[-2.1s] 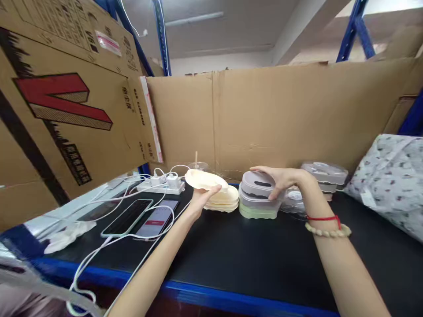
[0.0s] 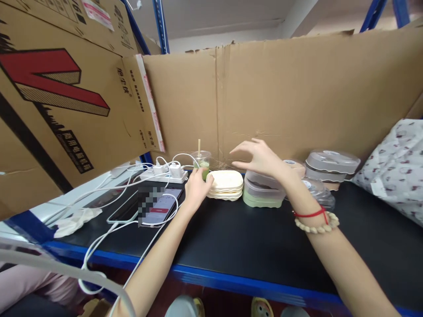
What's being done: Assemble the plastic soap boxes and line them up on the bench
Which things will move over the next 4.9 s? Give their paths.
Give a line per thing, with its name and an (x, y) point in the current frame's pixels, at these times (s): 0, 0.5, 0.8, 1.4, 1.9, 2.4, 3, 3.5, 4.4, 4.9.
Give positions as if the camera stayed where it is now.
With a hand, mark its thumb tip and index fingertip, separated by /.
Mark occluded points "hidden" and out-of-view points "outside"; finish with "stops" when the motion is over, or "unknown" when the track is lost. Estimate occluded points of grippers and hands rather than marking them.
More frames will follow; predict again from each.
pink slotted soap box shell: (295, 169) (295, 169) (295, 169) (284, 163) (281, 164) (285, 165) (276, 119) (215, 161) (216, 163) (221, 162)
clear soap box lid: (295, 164) (295, 164) (295, 164) (284, 160) (282, 161) (285, 162) (284, 114) (221, 154) (281, 175) (314, 186)
left hand: (209, 176)/(208, 170) (216, 176)/(216, 174) (213, 175)/(214, 174) (211, 173)/(213, 172) (211, 174)/(213, 171) (211, 173)/(213, 172) (222, 168)/(216, 156) (223, 175)/(215, 158) (203, 158)/(210, 155) (215, 166)/(216, 160)
right hand: (232, 163)/(229, 158) (304, 154)/(297, 148) (282, 172)/(278, 158) (278, 169)/(274, 161) (277, 170)/(277, 158) (281, 174)/(281, 160) (257, 138)/(280, 109) (214, 174)/(214, 143) unknown

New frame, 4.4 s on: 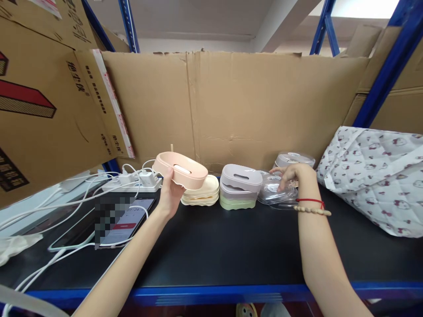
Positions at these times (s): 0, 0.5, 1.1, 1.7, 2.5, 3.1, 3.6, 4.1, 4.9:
pink slotted soap box shell: (180, 170) (184, 170) (187, 172) (246, 155) (242, 174) (238, 172) stops
clear soap box lid: (236, 180) (261, 189) stops
cream oval soap tray: hidden hidden hidden (175, 174) (180, 169) (192, 178) (198, 177) (198, 181) (204, 183)
left hand: (172, 164)/(183, 160) (184, 172)/(188, 166) (186, 180)/(193, 165) (159, 163)/(173, 160) (179, 166)/(184, 168) (184, 175)/(186, 171) (199, 181)/(184, 165) (191, 186)/(186, 173) (198, 186)/(198, 177)

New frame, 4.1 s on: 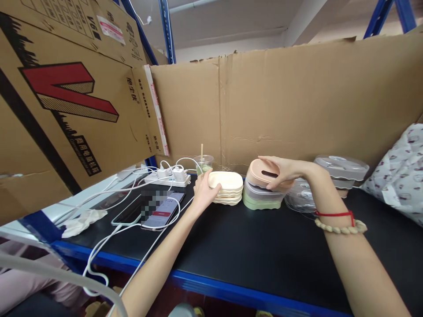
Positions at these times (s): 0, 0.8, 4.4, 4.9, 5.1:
cream oval soap tray: (225, 180) (231, 183) (220, 229) stops
lavender slotted soap box shell: hidden hidden hidden (288, 170) (293, 152)
clear soap box lid: hidden hidden hidden (285, 164) (294, 146)
left hand: (219, 185)/(214, 171) (225, 185)/(226, 176) (216, 178)/(218, 174) (215, 177)/(217, 173) (216, 176)/(218, 171)

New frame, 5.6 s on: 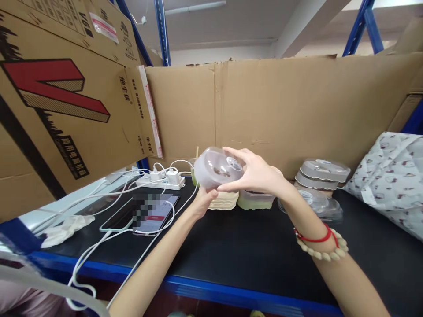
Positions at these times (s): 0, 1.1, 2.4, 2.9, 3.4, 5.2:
lavender slotted soap box shell: (217, 173) (211, 181) (202, 178) (200, 178) (191, 173) (175, 173)
clear soap box lid: (223, 164) (245, 180) (308, 202) stops
left hand: (219, 187)/(223, 167) (226, 180)/(215, 175) (199, 174)/(203, 178) (194, 174)/(199, 176) (179, 169)/(188, 169) (169, 167)/(171, 167)
right hand: (220, 185)/(224, 147) (219, 207)/(249, 161) outside unknown

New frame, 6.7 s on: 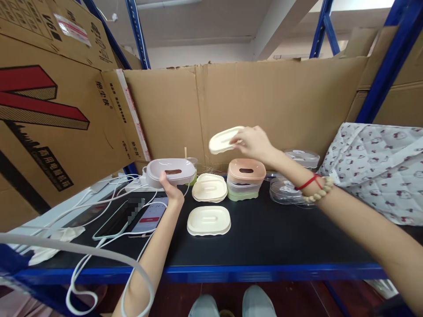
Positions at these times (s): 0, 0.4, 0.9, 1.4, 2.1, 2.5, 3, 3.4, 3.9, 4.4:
lavender slotted soap box shell: (171, 172) (171, 172) (193, 175) (255, 211) (253, 207) stops
cream oval soap tray: (227, 139) (202, 186) (195, 201) stops
lavender slotted soap box shell: (304, 160) (304, 160) (304, 160) (304, 160) (297, 160) (298, 162) (241, 155) (214, 185) (196, 173) (200, 174)
clear soap box lid: (304, 156) (304, 156) (304, 156) (304, 156) (298, 155) (298, 156) (250, 151) (221, 177) (263, 174) (289, 184)
left hand: (157, 171)/(167, 171) (158, 174)/(174, 167) (189, 176)/(199, 175) (213, 185)/(212, 167) (207, 182)/(208, 171) (207, 182)/(207, 171) (225, 199)/(216, 166) (214, 197)/(218, 173) (192, 167)/(197, 169) (190, 166)/(199, 168)
right hand: (236, 146)/(230, 147) (213, 188)/(207, 191) (202, 192)/(194, 158) (260, 230)/(251, 192) (286, 162)/(286, 150) (290, 170)/(288, 149) (239, 175)/(250, 133) (218, 203)/(219, 158) (262, 193)/(256, 159) (284, 191)/(282, 172)

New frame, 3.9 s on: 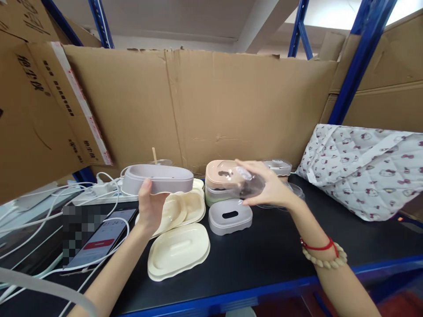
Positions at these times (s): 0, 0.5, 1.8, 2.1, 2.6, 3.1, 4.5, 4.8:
lavender slotted soap box shell: (157, 180) (167, 183) (176, 183) (196, 200) (205, 198) (221, 201) (237, 166) (238, 159)
clear soap box lid: (241, 180) (271, 187) (272, 191) stops
cream oval soap tray: hidden hidden hidden (199, 201) (190, 209) (158, 177) (181, 186) (184, 187)
left hand: (151, 174)/(163, 175) (150, 172)/(165, 173) (168, 178)/(175, 178) (193, 211)/(198, 187) (186, 205)/(195, 178) (158, 173)/(161, 167) (179, 187)/(165, 175) (179, 189)/(172, 178)
right hand: (241, 201)/(235, 161) (266, 194)/(263, 173) (253, 168)/(250, 167) (206, 226)/(205, 187) (213, 218)/(209, 191) (228, 213)/(222, 192) (244, 178)/(243, 171) (237, 174)/(242, 170)

